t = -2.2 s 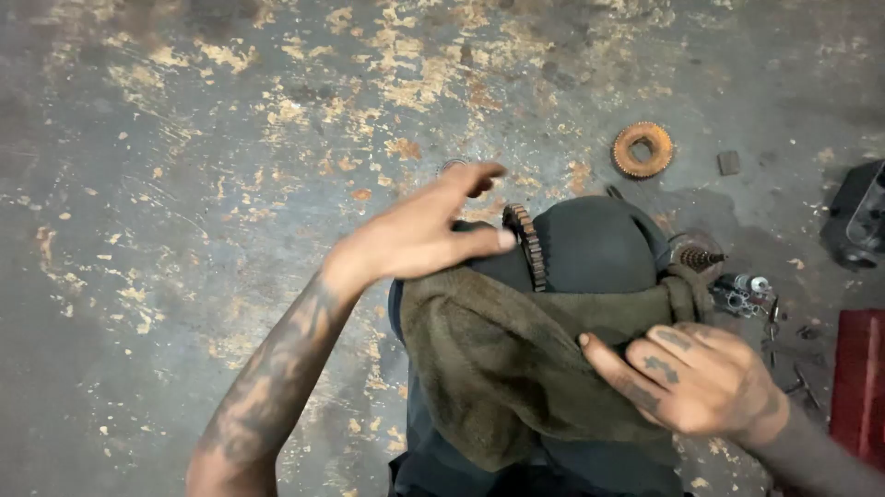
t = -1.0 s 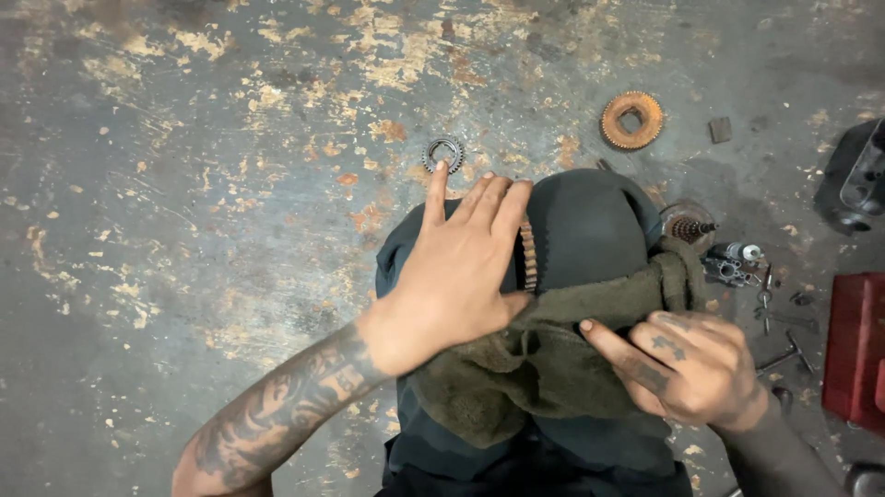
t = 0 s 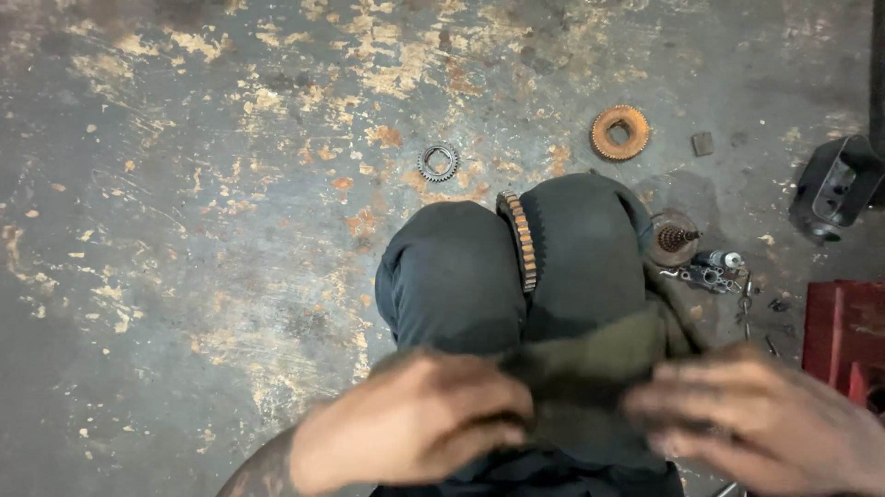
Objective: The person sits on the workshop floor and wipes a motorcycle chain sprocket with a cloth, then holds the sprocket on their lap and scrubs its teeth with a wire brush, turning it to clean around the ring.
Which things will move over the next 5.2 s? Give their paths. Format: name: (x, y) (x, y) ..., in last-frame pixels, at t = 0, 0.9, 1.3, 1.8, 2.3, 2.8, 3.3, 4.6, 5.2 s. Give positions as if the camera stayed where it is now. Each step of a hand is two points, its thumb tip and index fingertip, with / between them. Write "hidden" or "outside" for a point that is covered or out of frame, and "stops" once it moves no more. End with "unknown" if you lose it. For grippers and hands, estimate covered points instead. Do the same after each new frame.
olive green cloth: (567, 376) (557, 378) (542, 352) (541, 358) (537, 362) (540, 366) (541, 378) (543, 374) (554, 372)
left hand: (510, 437)/(519, 419) (508, 372)/(506, 378) (505, 299)/(489, 309) (503, 293)/(492, 283) (485, 319)/(512, 293) (469, 354)/(506, 297) (480, 365)/(507, 308) (486, 360)/(492, 311) (477, 362)/(502, 293)
right hand: (667, 440)/(631, 406) (597, 361)/(609, 384) (583, 276)/(602, 276) (583, 280)/(604, 265) (594, 298)/(554, 290) (612, 314)/(562, 293) (629, 330)/(563, 304) (643, 300)/(562, 283) (643, 299)/(562, 278)

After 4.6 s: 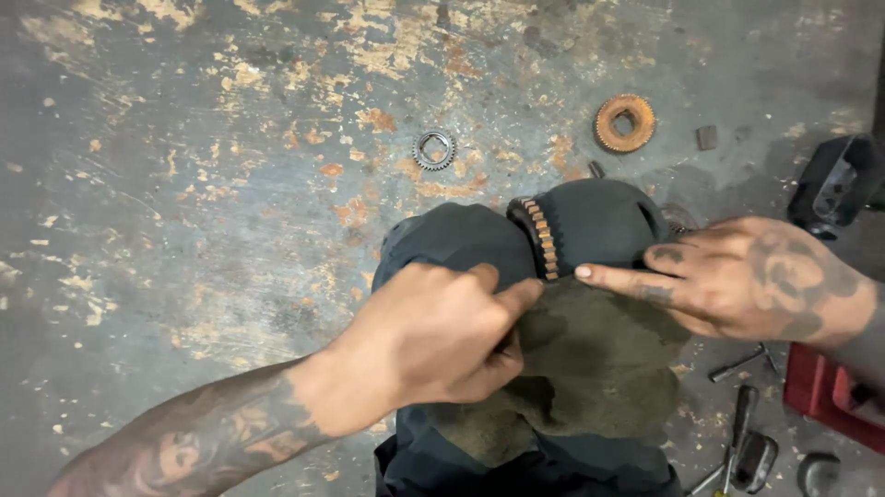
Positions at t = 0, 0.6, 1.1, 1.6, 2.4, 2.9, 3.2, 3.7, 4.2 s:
olive green cloth: (560, 362) (571, 360) (566, 354) (551, 344) (568, 349) (552, 334) (544, 333) stops
left hand: (504, 345)/(510, 294) (493, 347)/(520, 275) (482, 329)/(513, 267) (483, 301)/(494, 251) (470, 318)/(492, 253) (479, 294)/(509, 241) (474, 299)/(509, 242) (482, 288)/(507, 241) (467, 278)/(475, 254)
right hand: (664, 287)/(582, 267) (664, 286)/(581, 261) (654, 255)/(567, 257) (635, 244)/(555, 223) (635, 256)/(555, 224) (635, 240)/(564, 231) (630, 238)/(563, 254) (638, 253)/(573, 232) (607, 239)/(560, 219)

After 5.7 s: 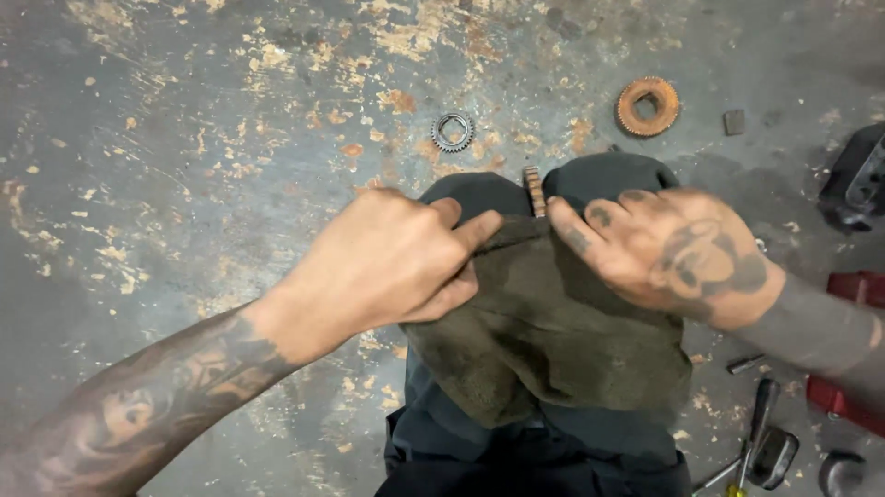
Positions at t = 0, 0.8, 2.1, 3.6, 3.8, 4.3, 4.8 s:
dark toothed sprocket ring: (535, 192) (535, 192) (542, 232) (541, 220) stops
olive green cloth: (546, 320) (550, 344) (566, 345) (565, 331) (561, 337) (560, 330) (561, 329)
left hand: (464, 255)/(468, 225) (486, 345)/(521, 287) (555, 269)/(550, 186) (503, 285)/(523, 257) (499, 279)/(517, 254) (491, 287)/(512, 254) (488, 274)/(505, 250)
right hand: (597, 220)/(558, 195) (643, 299)/(592, 292) (614, 321)/(590, 304) (631, 270)/(580, 254) (631, 288)/(583, 266) (612, 269)/(570, 247) (616, 271)/(571, 242)

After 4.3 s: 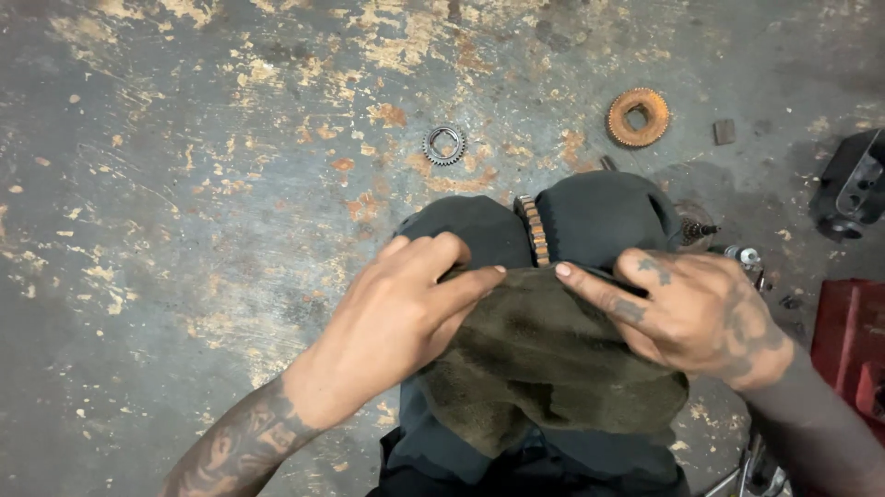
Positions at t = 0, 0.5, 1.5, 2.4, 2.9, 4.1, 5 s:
olive green cloth: (549, 356) (549, 354) (551, 359) (553, 362) (551, 363) (500, 340) (500, 340)
left hand: (480, 308)/(501, 275) (477, 295)/(495, 270) (486, 295)/(500, 273) (498, 294)/(514, 275) (506, 294)/(524, 275) (550, 424)/(579, 395) (582, 417)/(608, 403)
right hand: (606, 285)/(562, 264) (610, 288)/(564, 259) (628, 291)/(571, 257) (653, 292)/(590, 269) (654, 303)/(595, 273) (547, 462)/(528, 446) (555, 419)/(586, 377)

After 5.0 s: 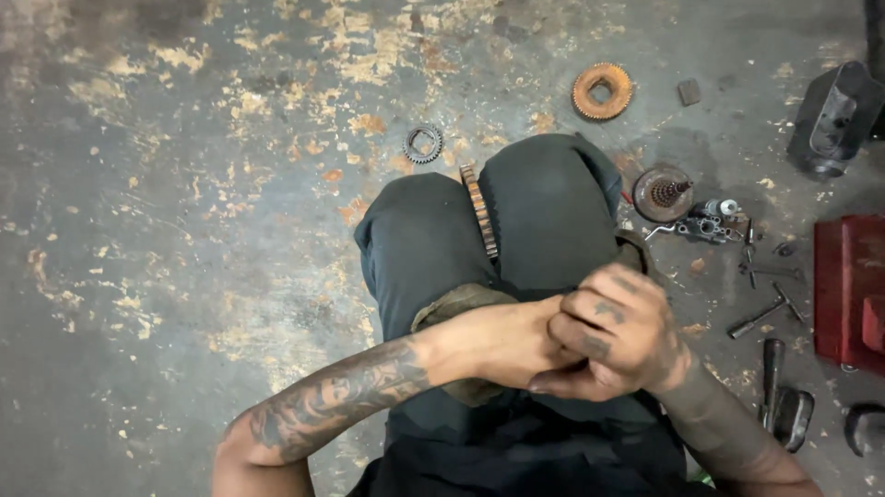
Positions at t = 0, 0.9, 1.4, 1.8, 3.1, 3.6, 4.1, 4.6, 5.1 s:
dark toothed sprocket ring: (478, 211) (478, 211) (478, 211) (466, 229) (257, 150) (269, 124) (287, 128) (382, 140) (645, 79)
olive green cloth: (463, 306) (463, 306) (463, 306) (488, 340) (720, 307) stops
red-handled wire brush: hidden (617, 160) (617, 160) (617, 160) (617, 160) (617, 160) (617, 160) (605, 150) (639, 130)
left hand: (565, 377)/(590, 362) (573, 370)/(592, 364) (523, 372)/(545, 354) (435, 278)/(460, 226) (183, 130)/(202, 108) (183, 102)/(203, 86) (226, 121)/(236, 120) (343, 152)/(330, 109) (649, 74)/(650, 33)
right hand: (526, 374)/(551, 331) (531, 386)/(541, 331) (529, 376)/(558, 322) (580, 343)/(599, 305) (597, 229)/(605, 238) (607, 253)/(616, 241) (610, 216)/(619, 200) (604, 170)/(607, 168) (619, 157)/(620, 159)

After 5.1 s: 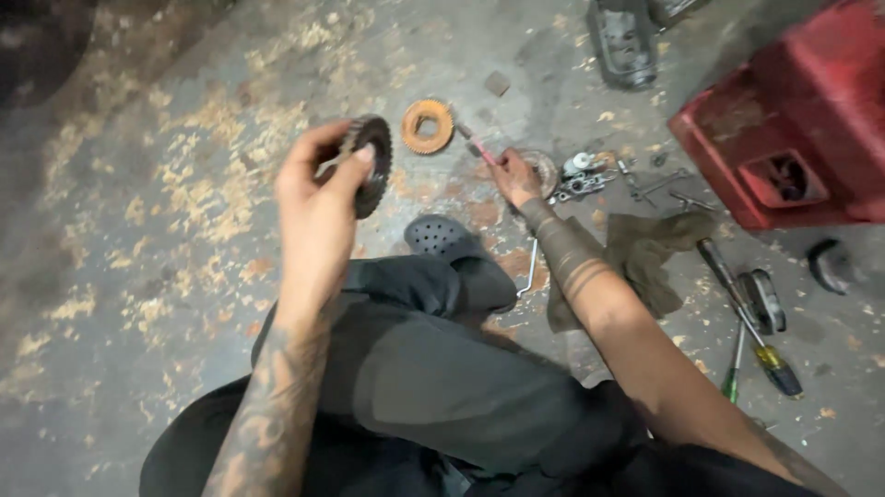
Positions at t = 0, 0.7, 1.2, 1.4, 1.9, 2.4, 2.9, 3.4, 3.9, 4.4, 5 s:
dark toothed sprocket ring: (365, 166) (398, 105) (82, 195) (45, 252) (24, 216) (47, 214) (56, 220) (59, 212) (69, 216) (86, 214) (81, 223)
red-handled wire brush: (480, 148) (501, 39) outside outside outside outside (12, 119) outside outside (29, 204) outside
left hand: (366, 160)/(351, 129) (388, 110)/(380, 54) (61, 218)/outside outside outside outside outside outside outside outside outside
right hand: (495, 167)/(499, 167) (496, 78)/(488, 66) outside (41, 210)/(14, 159) (68, 212)/(43, 151) outside/(104, 62) outside/(144, 19) outside/(113, 22) outside/(110, 30) (12, 24)/(122, 42) outside/(105, 54)

